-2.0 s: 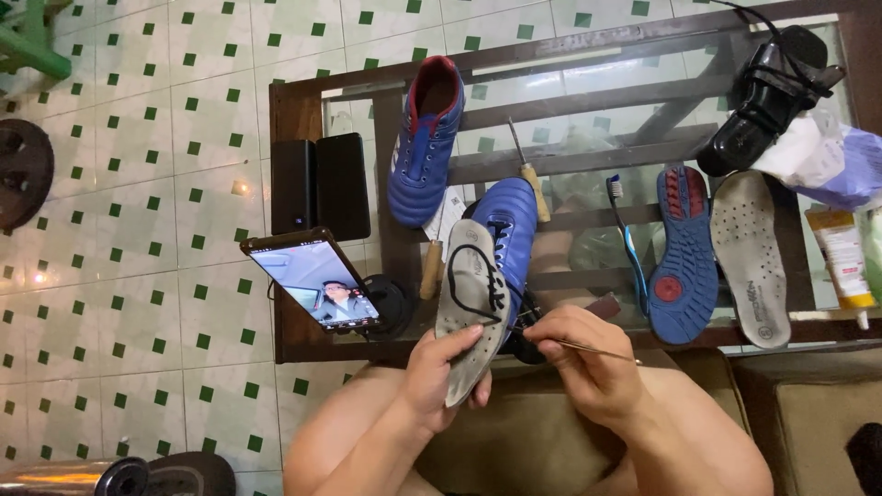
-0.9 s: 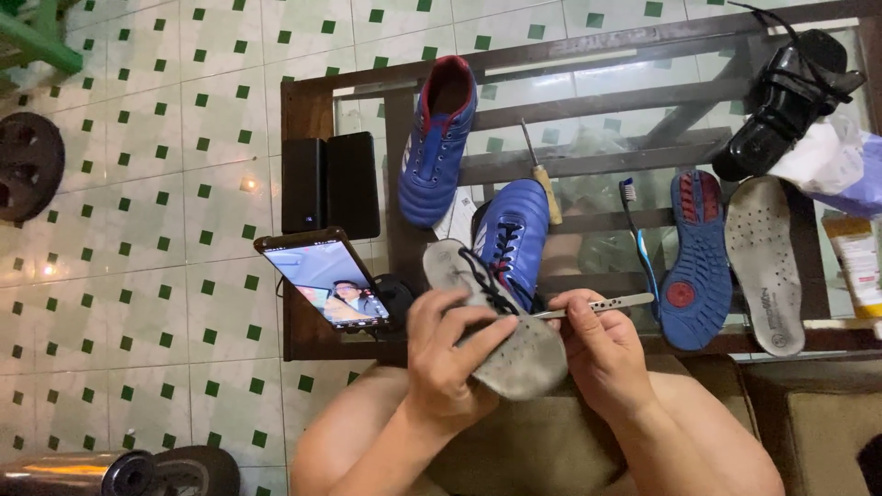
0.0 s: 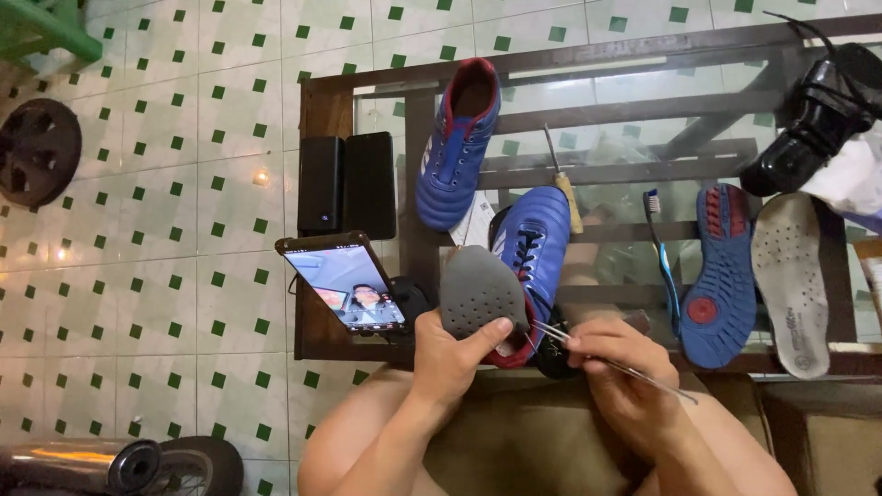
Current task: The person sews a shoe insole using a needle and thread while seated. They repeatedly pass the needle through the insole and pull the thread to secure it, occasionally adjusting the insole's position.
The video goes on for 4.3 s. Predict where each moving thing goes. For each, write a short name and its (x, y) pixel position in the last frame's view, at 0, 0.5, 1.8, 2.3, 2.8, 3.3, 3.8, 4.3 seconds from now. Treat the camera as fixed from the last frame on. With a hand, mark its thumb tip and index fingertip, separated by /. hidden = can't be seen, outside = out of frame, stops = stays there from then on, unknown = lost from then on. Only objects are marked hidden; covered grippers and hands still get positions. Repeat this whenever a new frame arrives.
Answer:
long metal tweezers: (613, 362) (595, 365) (581, 366) (578, 341) (575, 336) (587, 343) (574, 362) (586, 360)
black shoelace: (528, 262) (528, 262) (528, 308) (531, 320) stops
left hand: (508, 320)/(504, 324) (501, 316)/(497, 308) (507, 317)/(503, 319) (507, 316)/(504, 313) stops
right hand: (590, 361)/(569, 348) (573, 366)/(559, 349) (562, 369)/(550, 348) (580, 344)/(564, 330) (579, 342)/(561, 328) (587, 346)/(568, 333) (563, 363)/(552, 343) (569, 360)/(559, 335)

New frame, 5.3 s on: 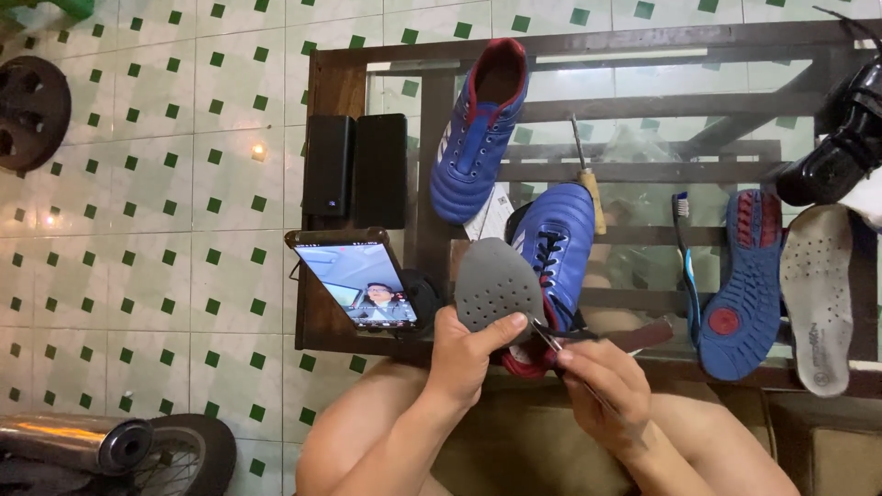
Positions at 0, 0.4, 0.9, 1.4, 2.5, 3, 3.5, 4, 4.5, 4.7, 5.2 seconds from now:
grey perforated insole threaded with lace: (498, 287) (496, 286) (498, 285) (531, 285) (531, 285) (531, 285) (572, 342) (558, 345) (548, 333) stops
long metal tweezers: (583, 379) (589, 368) (590, 369) (635, 342) (627, 345) (627, 359) (635, 389) (645, 388) (643, 379) stops
black shoelace: (553, 324) (551, 323) (551, 322) (570, 315) (547, 297) (549, 312) (568, 364) (596, 350) (587, 339) stops
left hand: (523, 316)/(522, 315) (522, 317)/(520, 311) (522, 314)/(520, 308) (466, 345)/(398, 327) (313, 286)/(316, 256) (303, 316)/(284, 285) (529, 408)/(525, 338) (520, 384)/(503, 364) (469, 390)/(439, 374) (492, 419)/(503, 429) (490, 393)/(487, 367)
right hand: (572, 373)/(565, 356) (578, 373)/(568, 351) (579, 368)/(569, 349) (626, 343)/(613, 322) (616, 343)/(603, 326) (611, 353)/(597, 334) (615, 374)/(586, 374) (617, 372)/(592, 375) (612, 360)/(589, 362) stops

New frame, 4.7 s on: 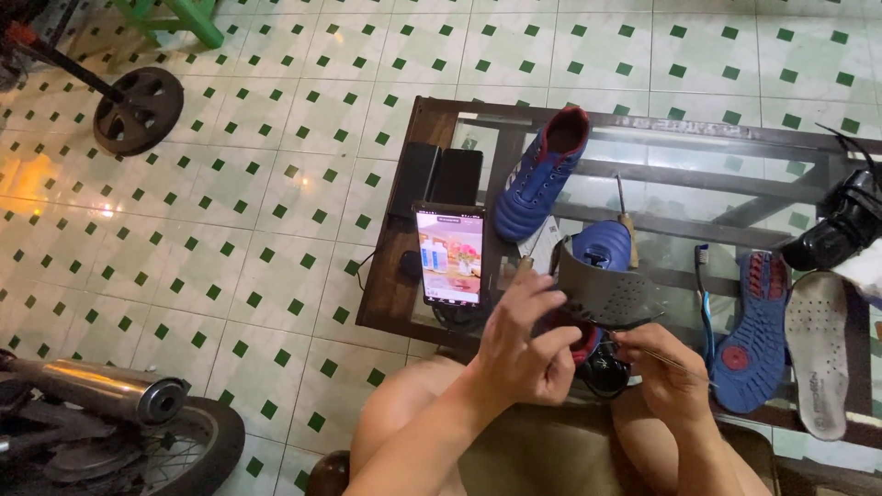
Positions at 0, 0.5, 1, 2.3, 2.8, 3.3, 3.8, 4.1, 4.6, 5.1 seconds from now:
grey perforated insole threaded with lace: (601, 288) (601, 288) (601, 288) (601, 288) (601, 288) (599, 296) (603, 315) (576, 308) (565, 310) (568, 328)
long metal tweezers: (663, 358) (660, 357) (660, 356) (654, 355) (655, 356) (648, 366) (664, 370) (689, 385) (674, 358) (672, 355)
black shoelace: (620, 324) (621, 323) (620, 323) (619, 323) (621, 324) (618, 330) (635, 334) (646, 336) (635, 331) (631, 331)
left hand: (554, 339)/(570, 330) (551, 328)/(556, 300) (551, 324)/(559, 297) (541, 317)/(527, 276) (570, 341)/(584, 322) (572, 319)/(589, 277) (594, 322)/(585, 315) (582, 332)/(573, 320) (556, 332)/(559, 327) (560, 353)/(538, 323)
right hand: (636, 346)/(619, 340) (634, 344)/(616, 338) (631, 345)/(617, 339) (626, 343)/(611, 337) (622, 345)/(610, 338) (623, 349)/(602, 347) (632, 349)/(620, 351) (642, 356)/(630, 346) stops

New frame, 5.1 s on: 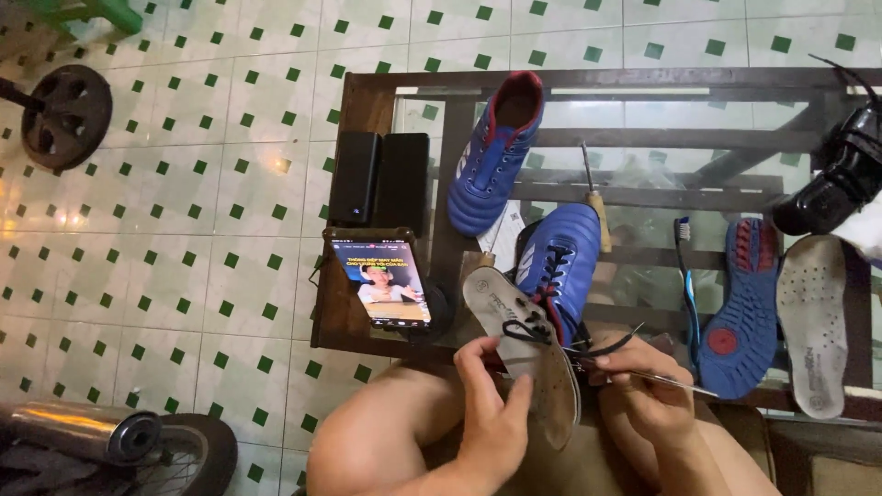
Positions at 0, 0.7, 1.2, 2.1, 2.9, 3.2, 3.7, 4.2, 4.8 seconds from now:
grey perforated insole threaded with lace: (529, 351) (519, 320) (508, 294) (519, 311) (520, 316) stops
long metal tweezers: (648, 375) (643, 364) (635, 371) (630, 356) (633, 356) (631, 380) (629, 377) (616, 374) (628, 359)
black shoelace: (601, 347) (579, 334) (598, 312) (593, 303) (580, 301) (591, 297) (597, 304) (598, 311) (586, 304)
left hand: (522, 379)/(496, 345) (541, 332)/(539, 319) (540, 319)/(536, 317) (554, 330)/(550, 316) stops
right hand: (615, 374)/(601, 363) (621, 365)/(609, 350) (615, 370)/(609, 344) (622, 356)/(609, 340) (626, 356)/(611, 338) (613, 373)/(605, 352) (614, 374)/(604, 354) (604, 370)/(598, 358) (616, 361)/(606, 342)

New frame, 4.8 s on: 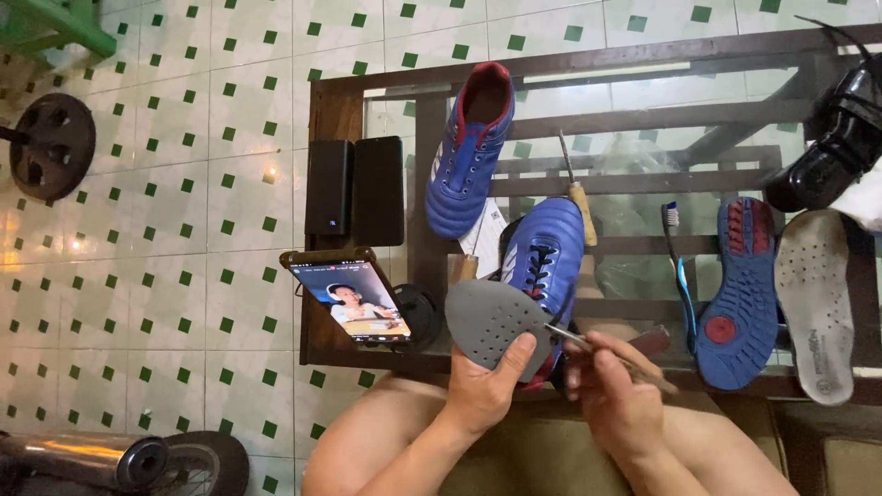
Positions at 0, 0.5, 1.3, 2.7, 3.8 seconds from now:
long metal tweezers: (611, 357) (580, 384) (574, 352) (571, 352) (569, 344)
black shoelace: (564, 303) (566, 305) (586, 312) (562, 320) (560, 305)
left hand: (525, 338)/(522, 315) (519, 338)/(514, 316) (529, 348)/(502, 301) (528, 346)/(529, 324) (530, 347)/(527, 322)
right hand: (599, 360)/(588, 341) (586, 399)/(573, 384) (589, 361)/(588, 348) (575, 366)/(575, 344) (578, 360)/(582, 347)

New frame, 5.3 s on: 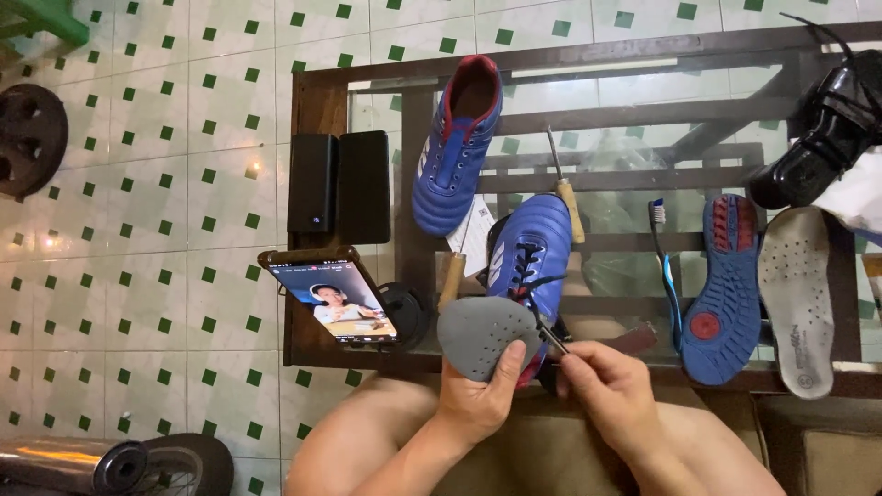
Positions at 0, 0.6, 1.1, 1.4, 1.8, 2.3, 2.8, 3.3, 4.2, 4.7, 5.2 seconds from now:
black shoelace: (533, 296) (559, 305) (559, 306) (543, 293) (543, 293) (542, 294) (546, 294) (550, 303) (567, 329) (544, 301) (545, 298)
left hand: (518, 346)/(514, 319) (517, 345)/(518, 322) (515, 345)/(517, 321) (516, 346)/(519, 327) (517, 346)/(520, 328) (517, 346)/(519, 326) (517, 346)/(518, 327) (524, 357)/(526, 356) (517, 354)/(509, 343) (522, 354)/(509, 337) (518, 350)/(507, 334)
right hand: (568, 359)/(554, 357) (564, 359)/(573, 344) (568, 353)/(575, 344) (570, 358)/(565, 347) (571, 360)/(550, 361) (573, 361)/(553, 359) (572, 362)/(553, 353) (571, 364)/(555, 362) (565, 355)/(573, 342) (567, 364)/(561, 342) (567, 363)/(559, 342)

